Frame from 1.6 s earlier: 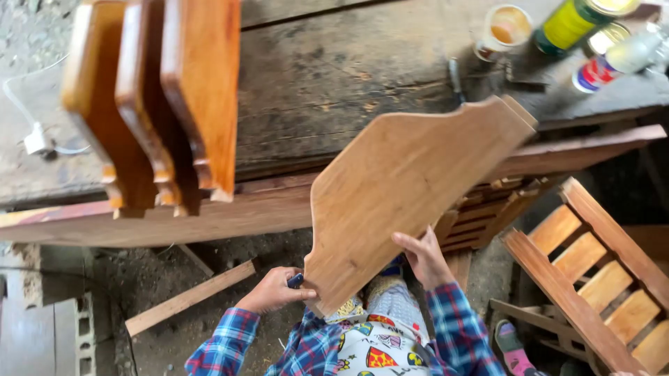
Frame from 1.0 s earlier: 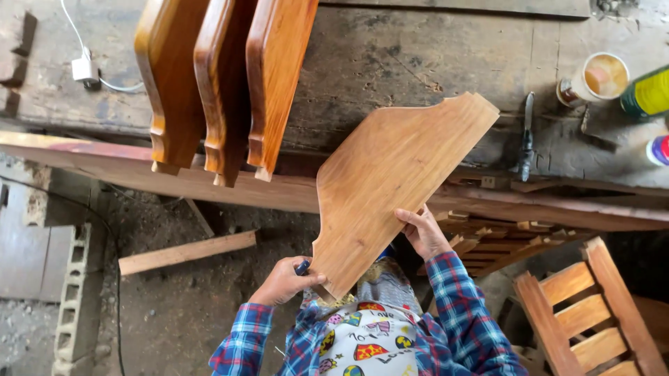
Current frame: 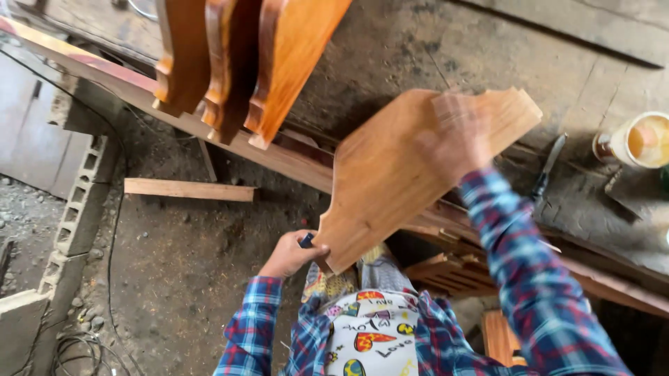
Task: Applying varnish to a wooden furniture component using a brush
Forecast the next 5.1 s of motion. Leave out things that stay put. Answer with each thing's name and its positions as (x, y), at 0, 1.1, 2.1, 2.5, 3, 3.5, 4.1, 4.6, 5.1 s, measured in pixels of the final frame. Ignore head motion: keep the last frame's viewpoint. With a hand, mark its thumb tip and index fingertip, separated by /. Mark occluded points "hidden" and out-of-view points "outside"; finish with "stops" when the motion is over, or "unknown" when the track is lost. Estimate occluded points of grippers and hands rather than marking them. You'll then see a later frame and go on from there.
shaped wooden panel: (410, 167) (419, 158) (412, 171) (415, 159) (428, 138) (441, 165) (427, 177) (429, 160) (426, 162)
paintbrush with yellow and blue handle: (305, 241) (303, 240) (305, 260) (272, 275) (272, 245) (264, 235) (259, 222) (270, 200) (278, 194)
left hand: (329, 254)/(323, 242) (331, 244)/(324, 229) (332, 261)/(317, 245) (330, 256)/(314, 241) (315, 225)/(308, 211) (312, 220)/(305, 206) (309, 220)/(311, 203) (291, 199)/(282, 189) (301, 190)/(295, 202)
right hand: (419, 143)/(420, 105) (340, 193)/(333, 161) (421, 72)/(436, 98) (461, 36)/(478, 74) (508, 73)/(492, 89) (550, 138)/(549, 134) (467, 197)/(479, 194) (477, 178)/(482, 188) (451, 209)/(479, 210)

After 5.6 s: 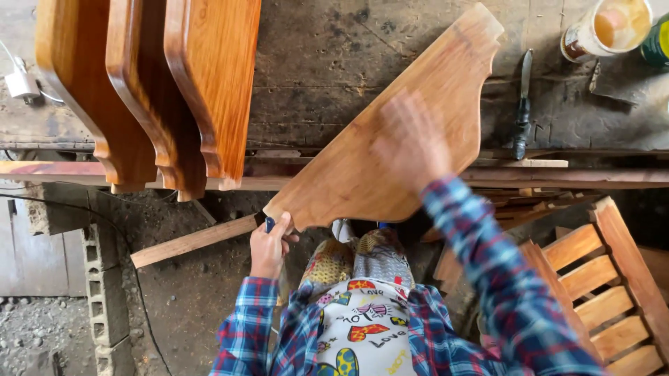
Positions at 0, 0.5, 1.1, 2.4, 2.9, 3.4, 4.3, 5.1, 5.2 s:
shaped wooden panel: (397, 136) (409, 122) (397, 137) (398, 136) (394, 133) (397, 132) (414, 142) (445, 130) (442, 129)
paintbrush with yellow and blue handle: (270, 227) (268, 222) (269, 244) (272, 249) (286, 255) (318, 266) (341, 240) (332, 196) (330, 192)
left hand: (289, 210)/(289, 223) (281, 207)/(284, 230) (275, 199)/(279, 213) (280, 204)/(281, 214) (275, 206)/(278, 217) (316, 221)/(323, 233) (339, 206)/(332, 221) (351, 158)/(337, 166) (348, 149)/(334, 159)
right hand: (374, 142)/(386, 104) (351, 106)/(360, 66) (429, 139)/(447, 98) (410, 175)/(419, 170) (430, 161)/(429, 154) (430, 167)/(431, 158) (440, 196)/(443, 182) (456, 178)/(461, 172) (452, 176)/(457, 172)

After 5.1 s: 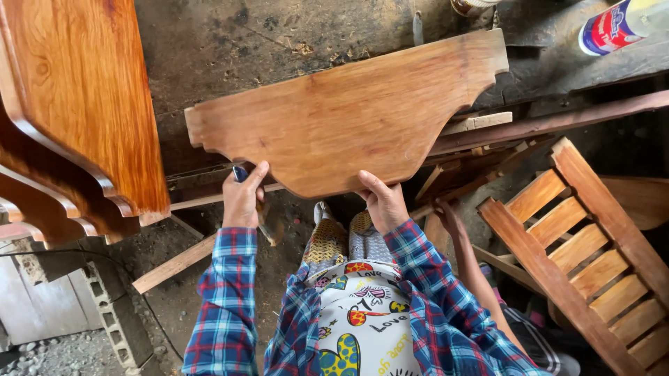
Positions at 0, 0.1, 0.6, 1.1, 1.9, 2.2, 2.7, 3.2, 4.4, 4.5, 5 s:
shaped wooden panel: (347, 120) (345, 119) (336, 107) (335, 104) (328, 106) (326, 106) (335, 107) (335, 100) (332, 103) (331, 101) (346, 107)
paintbrush with yellow and blue handle: (257, 207) (254, 203) (234, 174) (218, 162) (205, 249) (247, 219) (295, 177) (252, 193) (256, 165) (263, 160) (166, 121)
left hand: (266, 165)/(257, 176) (261, 157)/(252, 169) (250, 142)/(241, 151) (235, 151)/(238, 150) (133, 240)/(166, 248) (215, 223)/(223, 221) (255, 177)/(265, 174) (212, 183)/(229, 187) (267, 155)/(260, 148) (277, 152)/(270, 146) (177, 108)/(177, 111)
right hand: (356, 170)/(370, 160) (352, 169)/(368, 159) (338, 163)/(349, 154) (337, 157)/(351, 151) (329, 155)/(345, 154) (330, 166)/(333, 167) (364, 160)/(367, 149) (362, 165)/(366, 158) (372, 165)/(376, 157) (373, 165)/(376, 158) (387, 167)/(392, 159)

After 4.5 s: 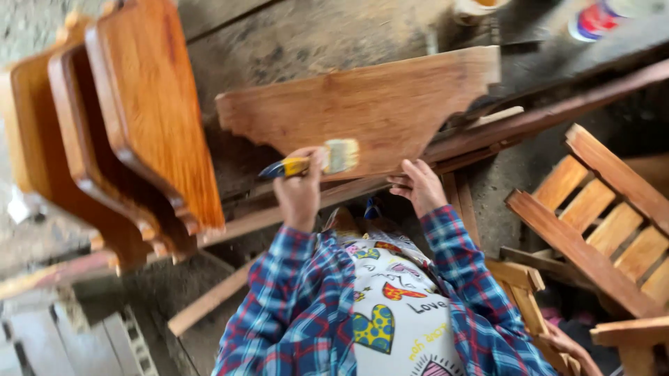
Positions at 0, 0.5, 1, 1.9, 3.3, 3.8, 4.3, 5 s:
shaped wooden panel: (358, 112) (370, 116) stops
paintbrush with yellow and blue handle: (311, 162) (236, 132) (236, 117) (260, 106) (217, 99) (300, 100) (284, 113) (237, 92)
left hand: (323, 154)/(316, 149) (245, 119)/(244, 123) (241, 104)/(241, 102) (254, 100)/(248, 114) (219, 91)/(218, 93) (311, 96)/(315, 90) (279, 108)/(282, 111) (246, 84)/(246, 91)
right hand: (403, 162)/(404, 157) (416, 163)/(418, 156) (413, 175)/(414, 164) (412, 173)/(412, 163) (407, 165)/(405, 163) stops

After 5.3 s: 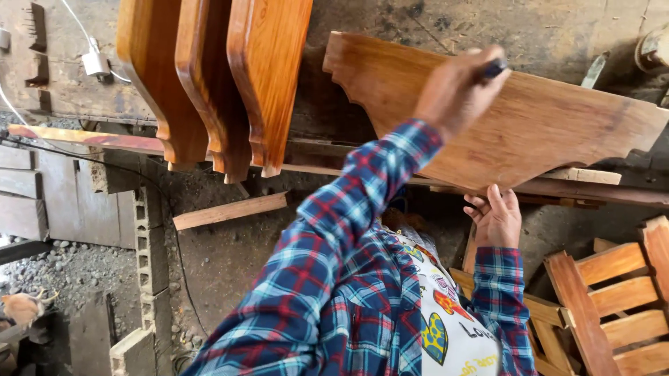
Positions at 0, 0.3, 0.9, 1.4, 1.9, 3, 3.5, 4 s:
paintbrush with yellow and blue handle: (489, 70) (424, 50) (470, 117) (330, 68) (397, 100) (362, 107) (360, 112) (450, 187)
left hand: (497, 72)/(486, 77) (434, 38)/(440, 34) (435, 87)/(420, 94) (349, 61)/(340, 65) (383, 84)/(370, 98) (365, 107)/(355, 107) (375, 117)/(375, 118) (464, 192)/(463, 189)

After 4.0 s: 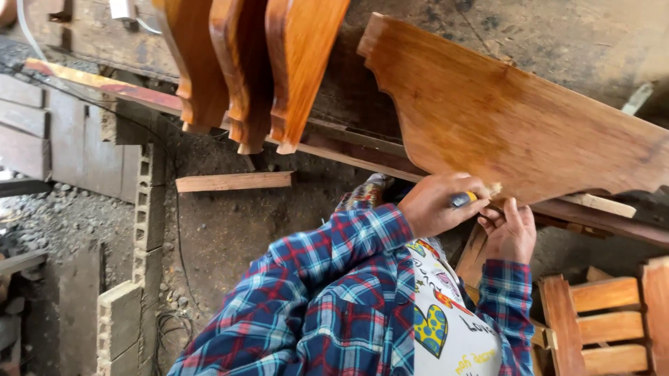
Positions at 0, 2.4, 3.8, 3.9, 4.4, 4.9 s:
paintbrush with yellow and blue handle: (473, 195) (480, 74) (407, 71) (384, 68) (456, 159) (441, 181)
left hand: (486, 202)/(485, 199) (481, 58)/(463, 71) (425, 76)/(424, 67) (405, 72)/(403, 67) (464, 163)/(467, 157) (443, 174)/(442, 172)

